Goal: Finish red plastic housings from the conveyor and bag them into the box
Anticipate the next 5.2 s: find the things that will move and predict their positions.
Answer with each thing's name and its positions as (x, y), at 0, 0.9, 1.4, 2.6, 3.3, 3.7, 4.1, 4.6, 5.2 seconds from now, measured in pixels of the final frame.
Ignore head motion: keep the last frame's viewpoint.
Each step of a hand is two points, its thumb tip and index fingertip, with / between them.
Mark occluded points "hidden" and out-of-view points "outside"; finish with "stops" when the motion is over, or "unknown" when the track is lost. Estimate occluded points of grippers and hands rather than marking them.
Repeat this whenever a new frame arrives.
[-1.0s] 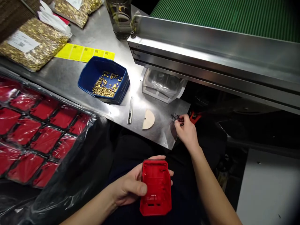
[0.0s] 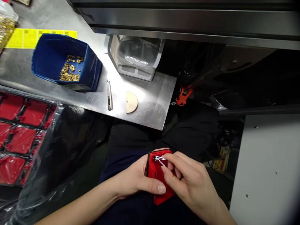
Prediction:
red and black plastic housing: (159, 175) (158, 175) (161, 177) (161, 178) (155, 162) (146, 150) (158, 154) (163, 153) (166, 156)
metal nail clipper: (160, 160) (167, 124) (158, 158) (168, 151) (151, 105) stops
left hand: (169, 195)/(172, 168) (159, 186)/(167, 157) (167, 189)/(169, 172) (160, 191)/(170, 171) (160, 175)/(155, 136) (148, 137)/(150, 136) (151, 129)/(161, 136) (152, 129)/(156, 127) (158, 132)/(171, 137)
right hand: (166, 168)/(161, 161) (168, 131)/(167, 125) (171, 166)/(161, 156) (176, 157)/(171, 148) (151, 112)/(154, 102) (155, 175)/(151, 165) (166, 162)/(167, 172) (170, 154)/(169, 166) (168, 156)/(166, 164)

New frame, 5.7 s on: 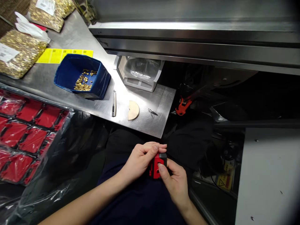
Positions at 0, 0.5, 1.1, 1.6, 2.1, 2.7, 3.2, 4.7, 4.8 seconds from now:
red and black plastic housing: (158, 165) (157, 170) (152, 154) (152, 162) (157, 151) (135, 143) (108, 175) (124, 192) (123, 194)
beige half-round pad: (134, 110) (134, 110) (134, 110) (134, 110) (134, 110) (134, 110) (130, 108) (136, 192) (140, 196)
left hand: (160, 146)/(168, 152) (159, 161)/(165, 156) (148, 140)/(156, 138) (154, 147)/(160, 144) (142, 134)/(153, 133) (119, 132)/(133, 119) (93, 155)/(117, 151) (130, 158)/(139, 167) (130, 158)/(139, 167)
right hand: (159, 166)/(158, 174) (158, 171)/(157, 179) (152, 165)/(148, 165) (156, 156)/(150, 158) (166, 151)/(160, 148) (147, 158)/(142, 147) (126, 113)/(135, 106) (138, 199)/(144, 204) (139, 200)/(145, 206)

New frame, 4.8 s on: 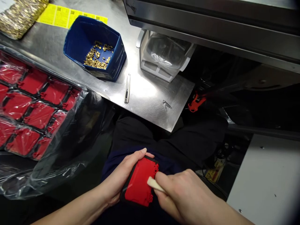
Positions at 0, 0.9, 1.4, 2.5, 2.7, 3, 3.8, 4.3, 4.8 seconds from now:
red and black plastic housing: (140, 181) (141, 178) (140, 177) (139, 172) (139, 169) (138, 170) (126, 145) (130, 148) (139, 147)
beige half-round pad: (155, 184) (150, 186) (154, 178) (154, 172) (154, 166) (149, 153) (152, 94) stops
orange air blow gun: (197, 103) (197, 103) (197, 103) (197, 103) (197, 103) (197, 103) (193, 104) (204, 143) (176, 160)
left hand: (148, 148)/(154, 157) (148, 147)/(154, 157) (147, 145)/(153, 156) (146, 141)/(153, 152) (146, 140)/(152, 150) (143, 137)/(150, 149) (122, 127)/(131, 128) (130, 131)/(135, 129) (149, 143)/(147, 132)
right hand: (155, 188)/(161, 194) (155, 188)/(161, 190) (153, 180)/(161, 183) (152, 175)/(162, 177) (155, 174)/(162, 175) (151, 157)/(156, 157) (198, 103)/(193, 98) (204, 138)/(199, 135) (188, 168)/(184, 166)

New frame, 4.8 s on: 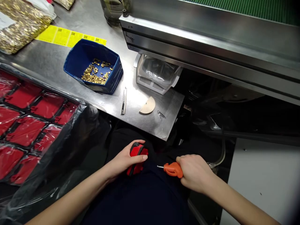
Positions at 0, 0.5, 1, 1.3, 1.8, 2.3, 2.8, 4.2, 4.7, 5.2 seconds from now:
red and black plastic housing: (137, 159) (141, 156) (150, 171) (131, 160) (138, 164) (148, 179) (144, 159) (161, 130) (164, 123) (164, 123)
orange air blow gun: (173, 169) (183, 177) (196, 163) (194, 176) (184, 181) (200, 169) (185, 114) (186, 111) stops
left hand: (148, 154)/(145, 143) (148, 166)/(150, 143) (147, 175)/(166, 151) (135, 151)/(140, 141) (145, 158)/(150, 150) (143, 195)/(170, 168) (148, 155)/(148, 142) (162, 81)/(161, 84) (167, 67)/(163, 64) (167, 66)/(163, 62)
right hand: (186, 177)/(182, 175) (197, 180)/(192, 182) (199, 165)/(201, 168) (202, 179)/(199, 181) (195, 181)/(191, 181) (198, 166)/(196, 163) (189, 113)/(184, 110) (166, 128)/(164, 135) (181, 131)/(176, 140) (178, 125)/(173, 134)

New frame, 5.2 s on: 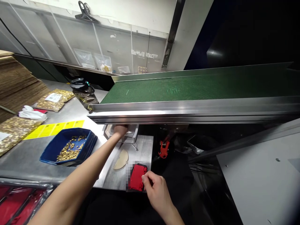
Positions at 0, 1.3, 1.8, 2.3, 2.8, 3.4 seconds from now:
red and black plastic housing: (138, 178) (138, 178) (138, 178) (138, 178) (139, 178) (137, 208)
small clear plastic bag: hidden (155, 188) (160, 190) (132, 216) (111, 223) (133, 194)
left hand: (132, 124)/(130, 122) (152, 180)/(148, 180) (153, 196)/(145, 200) (123, 223)/outside (103, 222)/outside (126, 188)/(121, 201)
right hand: (144, 175)/(144, 186) (169, 192)/(164, 194) (165, 191)/(168, 210) (144, 198)/(143, 207) (136, 188)/(133, 192) (145, 224)/(143, 224)

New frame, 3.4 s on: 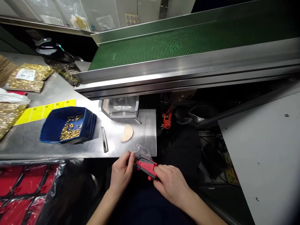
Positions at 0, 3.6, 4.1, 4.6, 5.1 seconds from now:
left hand: (135, 155)/(132, 165) (80, 124)/(77, 125) (87, 123)/(83, 122) (94, 137)/(92, 137) (155, 175)/(157, 176)

